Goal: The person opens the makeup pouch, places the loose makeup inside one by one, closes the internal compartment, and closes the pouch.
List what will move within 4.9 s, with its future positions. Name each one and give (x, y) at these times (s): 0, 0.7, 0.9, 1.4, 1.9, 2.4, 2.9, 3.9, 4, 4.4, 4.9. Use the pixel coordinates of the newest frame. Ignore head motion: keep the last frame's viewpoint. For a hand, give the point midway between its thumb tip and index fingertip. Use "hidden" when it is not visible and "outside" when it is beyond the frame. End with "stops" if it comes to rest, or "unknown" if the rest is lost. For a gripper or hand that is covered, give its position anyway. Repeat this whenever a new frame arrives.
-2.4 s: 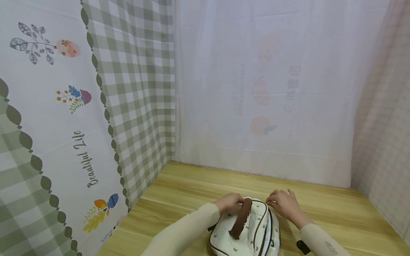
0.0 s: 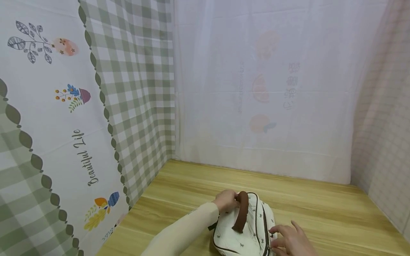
white patterned makeup pouch with brown handle: (245, 225) (251, 223) (252, 223) (253, 221) stops
left hand: (246, 206) (239, 209) (235, 211) (234, 220) (239, 208) stops
right hand: (277, 253) (294, 248) (294, 239) (290, 215) (287, 205) (286, 205) (288, 207) (303, 228) (303, 230) (303, 233) (303, 238)

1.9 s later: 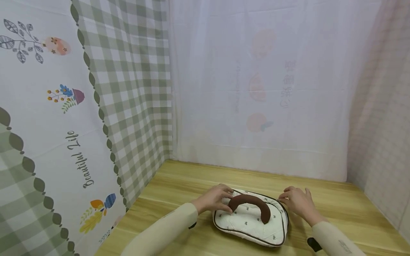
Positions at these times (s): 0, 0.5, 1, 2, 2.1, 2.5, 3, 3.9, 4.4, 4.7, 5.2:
white patterned makeup pouch with brown handle: (250, 218) (250, 218) (251, 218) (252, 218) (252, 218) (251, 218) (252, 218) (247, 214) (244, 215) (242, 218) (241, 220)
left hand: (237, 208) (238, 212) (239, 212) (239, 211) (239, 211) (239, 211) (239, 210) (234, 214) (232, 218) (234, 226) (239, 236)
right hand: (285, 203) (284, 203) (287, 206) (301, 226) (301, 228) (301, 231) (301, 236) (291, 216) (280, 203) (272, 198) (263, 195)

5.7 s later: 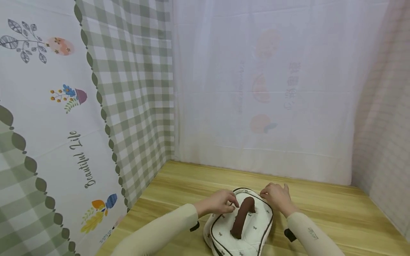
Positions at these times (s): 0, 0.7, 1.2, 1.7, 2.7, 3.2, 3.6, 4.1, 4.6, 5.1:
white patterned makeup pouch with brown handle: (240, 224) (240, 224) (239, 225) (234, 226) (230, 224) (230, 223) (231, 224) (235, 222) (247, 218) (251, 218)
left hand: (242, 210) (250, 206) (248, 205) (246, 208) (236, 194) (236, 187) (237, 193) (229, 188) (226, 188) (223, 195)
right hand: (266, 198) (265, 198) (263, 198) (265, 203) (266, 213) (253, 236) unknown

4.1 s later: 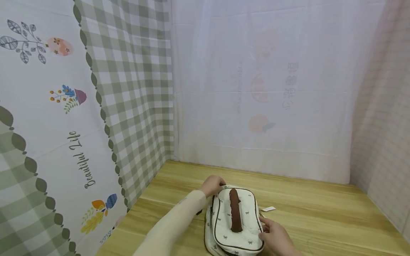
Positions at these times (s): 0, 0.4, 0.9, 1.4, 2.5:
white patterned makeup pouch with brown handle: (234, 221) (246, 217) (251, 217) (251, 218) hidden
left hand: (228, 188) (226, 188) (223, 194) (225, 195) unknown
right hand: (264, 229) (278, 212) (281, 202) (287, 201) unknown

